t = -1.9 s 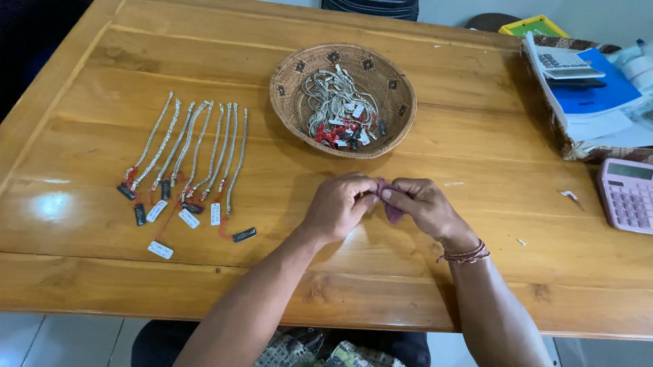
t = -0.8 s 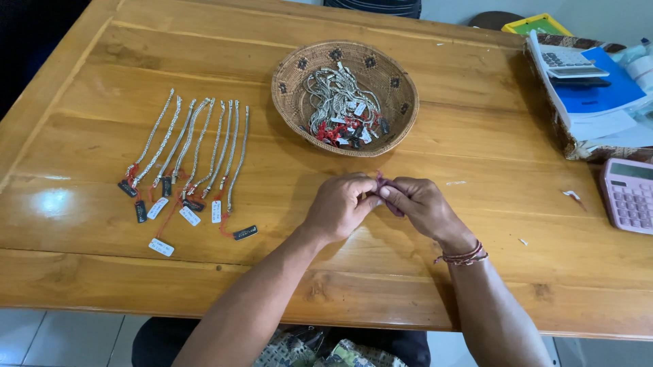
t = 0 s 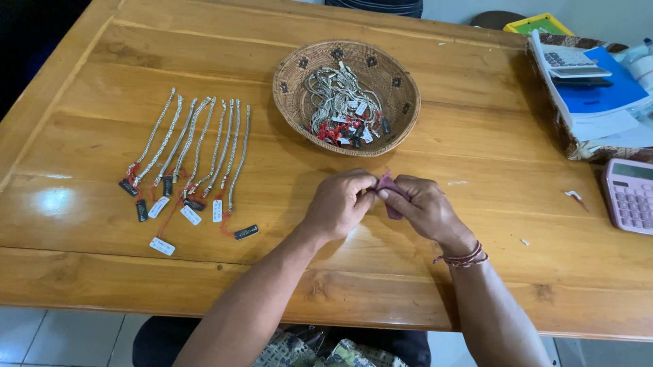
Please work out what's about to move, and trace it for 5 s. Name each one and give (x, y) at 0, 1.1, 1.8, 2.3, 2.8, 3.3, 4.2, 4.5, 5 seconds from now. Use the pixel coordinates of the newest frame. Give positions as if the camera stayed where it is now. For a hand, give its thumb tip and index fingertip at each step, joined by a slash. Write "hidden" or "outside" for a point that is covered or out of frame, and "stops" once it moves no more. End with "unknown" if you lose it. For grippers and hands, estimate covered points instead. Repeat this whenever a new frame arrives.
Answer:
maroon polishing cloth: (390, 194) (395, 200) (400, 198) (395, 202) (387, 192) (388, 187) (392, 182) (392, 187) (408, 176)
silver chain bracelet: hidden (382, 193) (384, 193) (379, 197) (374, 187) (378, 175) (382, 174) (385, 175) (382, 187)
left hand: (374, 195)/(378, 193) (377, 197)/(380, 189) (375, 204)/(382, 188) (375, 202)/(381, 183) (372, 193)/(366, 188) (390, 199)/(388, 174) (392, 216)/(393, 174) (392, 220)/(395, 171) (387, 216)/(386, 172)
right hand: (380, 197)/(390, 215) (385, 186)/(388, 209) (387, 190)/(394, 211) (383, 189)/(388, 213) (386, 193)/(385, 203) (382, 186)/(382, 196) (386, 184)/(382, 201) (387, 184)/(386, 202) (414, 166)/(412, 173)

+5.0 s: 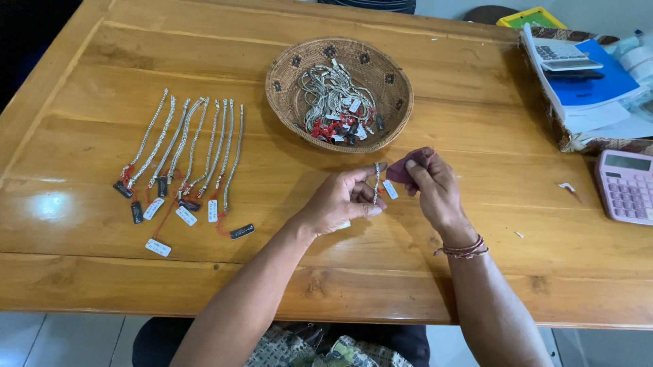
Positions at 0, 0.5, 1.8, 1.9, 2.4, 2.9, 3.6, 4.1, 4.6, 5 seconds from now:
maroon polishing cloth: (402, 171) (390, 189) (377, 193) (375, 190) (373, 191) (369, 193) (385, 177) (410, 157) (415, 151) (419, 206)
silver chain bracelet: (377, 183) (368, 176) (376, 166) (374, 168) (377, 170) (372, 171) (377, 193) (384, 193) (375, 195) (369, 223)
left hand: (382, 212)/(380, 168) (373, 199)/(376, 163) (378, 211)/(385, 166) (378, 207)/(378, 162) (378, 211)/(382, 164) (375, 213)/(374, 159) (373, 208)/(382, 167) (356, 226)/(359, 225) (337, 231)/(341, 232) (325, 234)/(328, 234)
right hand: (408, 162)/(406, 169) (405, 167)/(373, 167) (378, 175)/(378, 183) (379, 176)/(374, 183) (373, 184)/(374, 183) (372, 190)/(371, 191) (394, 167)/(393, 172) (423, 152)/(422, 159) (427, 148)/(427, 156) (425, 204)/(428, 212)

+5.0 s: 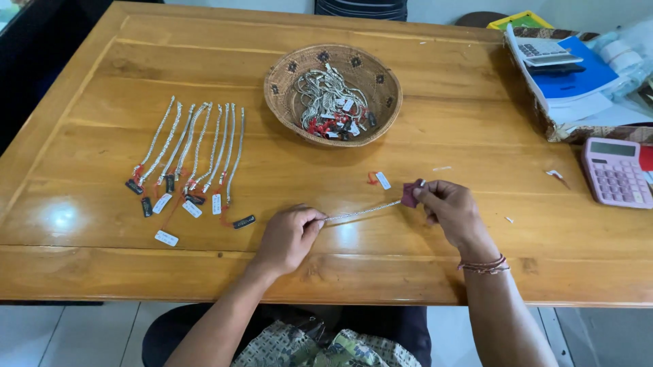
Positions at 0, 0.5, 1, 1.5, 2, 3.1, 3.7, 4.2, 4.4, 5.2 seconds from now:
maroon polishing cloth: (411, 194) (355, 222) (352, 218) (327, 208) (335, 207) (318, 219) (341, 216) (382, 209) (340, 216) (322, 219)
silver chain bracelet: (363, 211) (343, 225) (343, 218) (391, 210) (334, 219) (391, 208) (331, 221) (352, 217) (330, 222) (383, 212)
left hand: (322, 221)/(325, 222) (319, 226)/(324, 220) (318, 226)/(317, 226) (319, 230)/(316, 228) (316, 229)/(314, 230) stops
right hand: (416, 192)/(420, 199) (365, 220)/(364, 217) (353, 218)/(352, 218) (332, 219)/(331, 221) (345, 218)/(344, 215) (326, 225)/(325, 223) (346, 215)/(346, 213) (390, 214)/(389, 214) (344, 221)/(339, 220) (331, 225)/(330, 227)

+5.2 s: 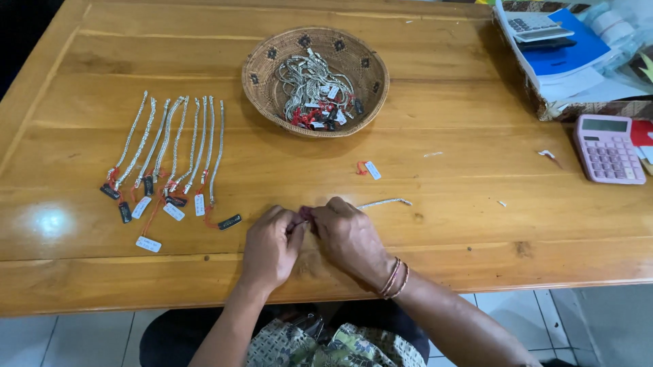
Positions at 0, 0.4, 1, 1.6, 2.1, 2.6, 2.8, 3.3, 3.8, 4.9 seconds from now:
maroon polishing cloth: (307, 214) (415, 193) hidden hidden hidden hidden hidden hidden hidden hidden
silver chain bracelet: (370, 204) (356, 210) (346, 209) (357, 208) (367, 218) stops
left hand: (302, 225)/(298, 228) (301, 222)/(297, 222) (296, 224)/(293, 221) (361, 177)/(361, 171) (362, 170)/(361, 171) (362, 169)/(363, 170) (363, 170)/(364, 170) (362, 170)/(363, 172) (369, 175)/(366, 169) (369, 172)/(369, 169)
right hand: (317, 221)/(316, 222) (419, 195)/(415, 189) (400, 205)/(398, 200) (403, 176)/(401, 174) (381, 186)/(380, 181) (369, 174)/(372, 171) (369, 173)/(371, 172) (373, 171)/(372, 171) (373, 172)/(373, 172) (378, 175)/(379, 175)

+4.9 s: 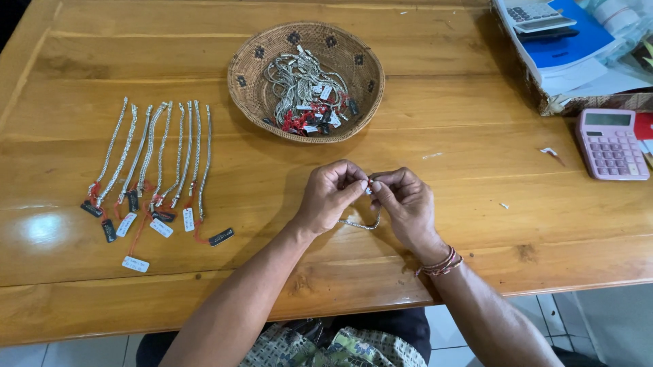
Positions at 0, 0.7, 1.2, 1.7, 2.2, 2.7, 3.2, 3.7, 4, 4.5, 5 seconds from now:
price tag with red string: (368, 190) (368, 190) (370, 189) (370, 188) (369, 185) (371, 186) (365, 203) (367, 190) (366, 200) (365, 202) (360, 203)
left hand: (367, 182)/(367, 180) (368, 182)/(368, 180) (369, 184)/(371, 180) (368, 184)/(370, 180) (370, 184)/(370, 177) (377, 189)/(375, 178) (371, 182)/(373, 177) (379, 197)/(371, 175) (366, 182)/(370, 176) stops

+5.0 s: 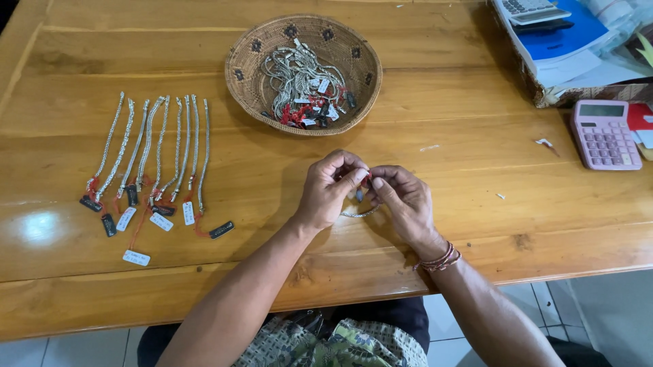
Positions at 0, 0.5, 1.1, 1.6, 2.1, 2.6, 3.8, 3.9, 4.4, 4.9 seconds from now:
silver chain bracelet: (363, 214) (362, 213) (371, 214) (372, 215) (356, 217) (249, 163) (222, 154) (222, 152) (227, 158) (218, 160)
price tag with red string: (359, 195) (359, 190) (382, 188) (381, 193) (298, 171) (218, 150) hidden hidden hidden (234, 222)
left hand: (366, 169)/(366, 169) (362, 165)/(365, 166) (371, 186)/(375, 183) (376, 190)/(376, 191) (366, 179)/(369, 181) (223, 118)/(225, 119) (207, 116)/(210, 109) (210, 123)/(213, 114) (191, 184)/(196, 174) (226, 220)/(226, 207)
right hand: (377, 181)/(371, 175) (373, 181)/(370, 172) (390, 170)/(387, 171) (386, 176)/(382, 174) (375, 184)/(369, 170) (283, 211)/(274, 198) (223, 210)/(221, 194) (221, 207)/(228, 194) (258, 181)/(260, 175) (219, 148)/(229, 138)

